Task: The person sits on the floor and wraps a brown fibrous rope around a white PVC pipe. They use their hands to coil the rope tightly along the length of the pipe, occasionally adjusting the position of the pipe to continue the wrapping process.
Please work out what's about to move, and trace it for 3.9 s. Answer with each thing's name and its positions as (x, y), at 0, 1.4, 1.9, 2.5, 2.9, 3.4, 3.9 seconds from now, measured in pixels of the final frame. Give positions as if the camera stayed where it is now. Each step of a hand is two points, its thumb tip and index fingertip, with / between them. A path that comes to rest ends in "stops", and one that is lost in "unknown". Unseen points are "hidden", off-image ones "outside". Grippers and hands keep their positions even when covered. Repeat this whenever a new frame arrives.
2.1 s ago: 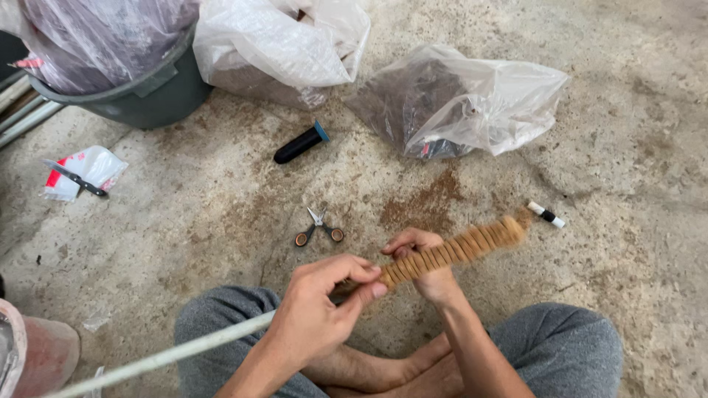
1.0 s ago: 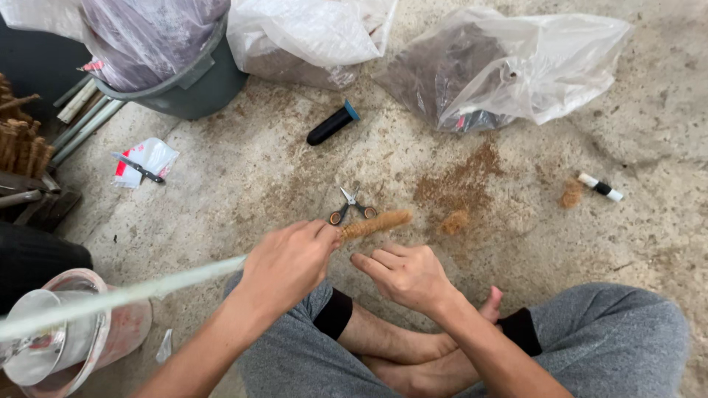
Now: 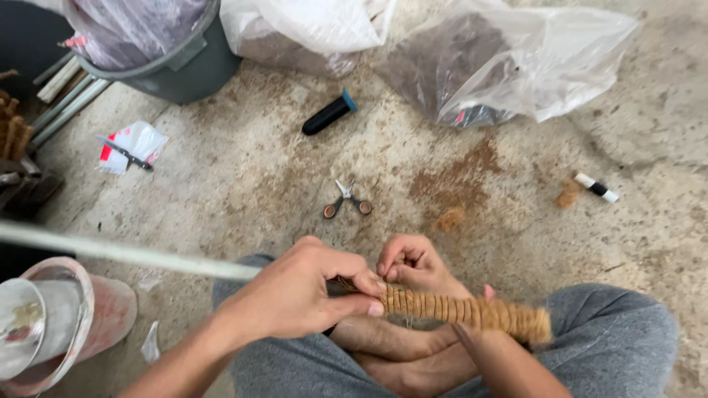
white PVC pipe wrapped in brown fiber: (332, 286) (393, 215) (385, 214) (364, 218) (299, 225) (270, 258) (298, 285)
left hand: (376, 309)/(375, 296) (388, 222)/(384, 210) (383, 218)/(377, 197) (364, 224)/(363, 206) (346, 222)/(345, 196) (348, 280)/(345, 269) (375, 317)/(385, 291)
right hand: (385, 272)/(382, 267) (402, 223)/(409, 223) (397, 224)/(405, 221) (388, 230)/(385, 227) (372, 245)/(372, 242) (382, 263)/(369, 260) (398, 281)/(393, 276)

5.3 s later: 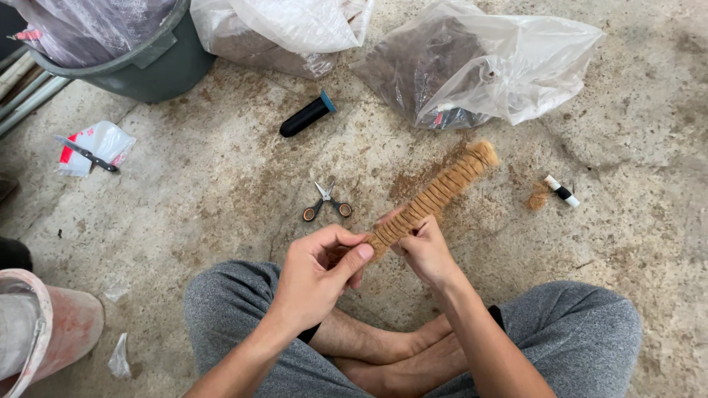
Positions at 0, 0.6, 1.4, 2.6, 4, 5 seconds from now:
white PVC pipe wrapped in brown fiber: (373, 245) (352, 238) (331, 267) (281, 247) (356, 255) (353, 261)
tuft of brown coconut fiber: (537, 198) (537, 198) (537, 198) (531, 219) (377, 227) (367, 229)
left hand: (368, 250)/(370, 249) (353, 246)/(353, 219) (328, 244)/(338, 239) (270, 224)/(281, 218) (363, 242)/(366, 233) (366, 241)/(366, 235)
right hand: (384, 234)/(384, 223) (367, 242)/(364, 230) (349, 252)/(354, 245) (532, 219)/(542, 220) (392, 256)/(397, 243) (390, 251)/(396, 243)

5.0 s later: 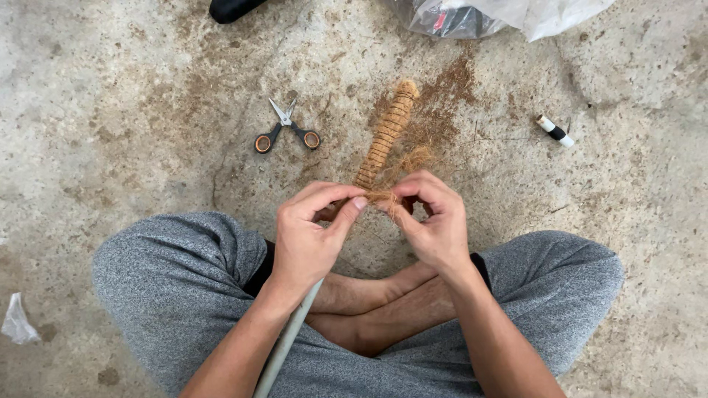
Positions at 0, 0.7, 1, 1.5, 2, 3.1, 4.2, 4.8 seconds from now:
tuft of brown coconut fiber: (379, 198) (406, 235) (360, 204) (344, 200) (351, 202) (357, 202) stops
left hand: (361, 200)/(360, 191) (328, 182)/(343, 178) (335, 195)/(346, 177) (345, 199)/(349, 175) (344, 201)/(353, 178) stops
right hand: (381, 206)/(389, 196) (426, 231)/(432, 236) (367, 206)/(379, 189) (350, 225)/(366, 200) (360, 215)/(366, 204) (359, 217)/(368, 193) (364, 218)/(361, 211) (365, 219)/(374, 210)

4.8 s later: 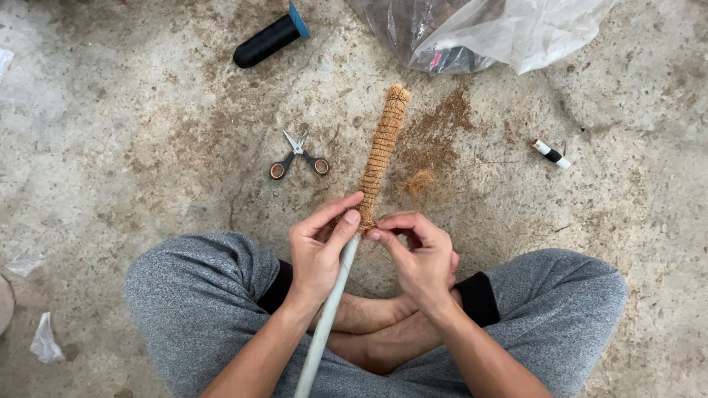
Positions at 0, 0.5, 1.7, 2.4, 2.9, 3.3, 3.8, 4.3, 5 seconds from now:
left hand: (356, 217)/(359, 197) (357, 215)/(353, 197) (362, 219)/(365, 205) (366, 218)/(362, 203) (376, 227)/(360, 201) (367, 222)/(361, 207) (361, 215)/(356, 205) (368, 222)/(360, 205) (363, 214)/(363, 207)
right hand: (374, 234)/(382, 225) (364, 241)/(381, 218) (378, 229)/(362, 217) (382, 228)/(367, 216) (377, 224)/(373, 218) (375, 226)/(386, 212) (369, 229)/(388, 210) (376, 224)/(381, 214) (381, 222)/(382, 213)

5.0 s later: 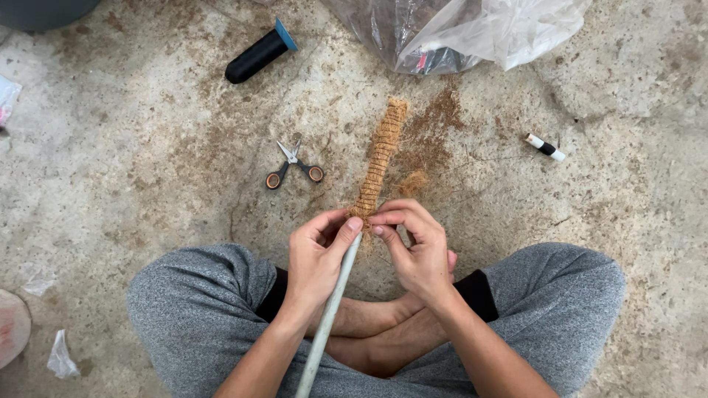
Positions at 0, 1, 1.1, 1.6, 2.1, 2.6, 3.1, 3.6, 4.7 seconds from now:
white PVC pipe wrapped in brown fiber: (355, 241) (352, 255) (356, 260) outside (271, 377) (242, 365) outside (365, 309) (327, 256)
tuft of brown coconut fiber: (363, 219) (362, 251) (368, 262) hidden hidden hidden hidden hidden hidden
left hand: (357, 221)/(358, 215) (357, 238)/(363, 250) (363, 253)/(370, 263) outside (369, 367)/(358, 320) (363, 352)/(347, 330) outside (389, 325)/(399, 304) (378, 266)/(374, 226)
right hand: (375, 228)/(375, 220) (414, 217)/(411, 199) (401, 227)/(393, 204) (396, 297)/(389, 282) (402, 315)/(393, 306) (416, 367)/(403, 358) (424, 329)/(421, 336) (405, 276)/(394, 251) (387, 234)/(398, 234)

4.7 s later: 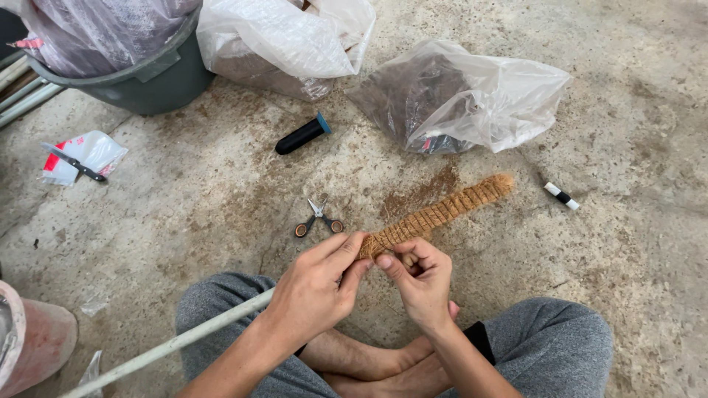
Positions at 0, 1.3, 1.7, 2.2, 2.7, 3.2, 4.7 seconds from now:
white PVC pipe wrapped in brown fiber: (332, 263) (287, 351) (261, 308) (226, 302) (243, 328) (289, 321) (308, 285)
left hand: (367, 264)/(365, 232) (372, 380)/(376, 368) (334, 300)/(342, 282) (315, 310)/(303, 317) (333, 368)/(306, 374) (346, 326)/(362, 310) (352, 275)/(357, 263)
right hand: (383, 258)/(393, 259) (393, 286)/(392, 288) (363, 287)/(365, 289) (363, 314)/(346, 307) (368, 339)/(361, 334) (380, 289)/(382, 280) (387, 263)/(382, 266)

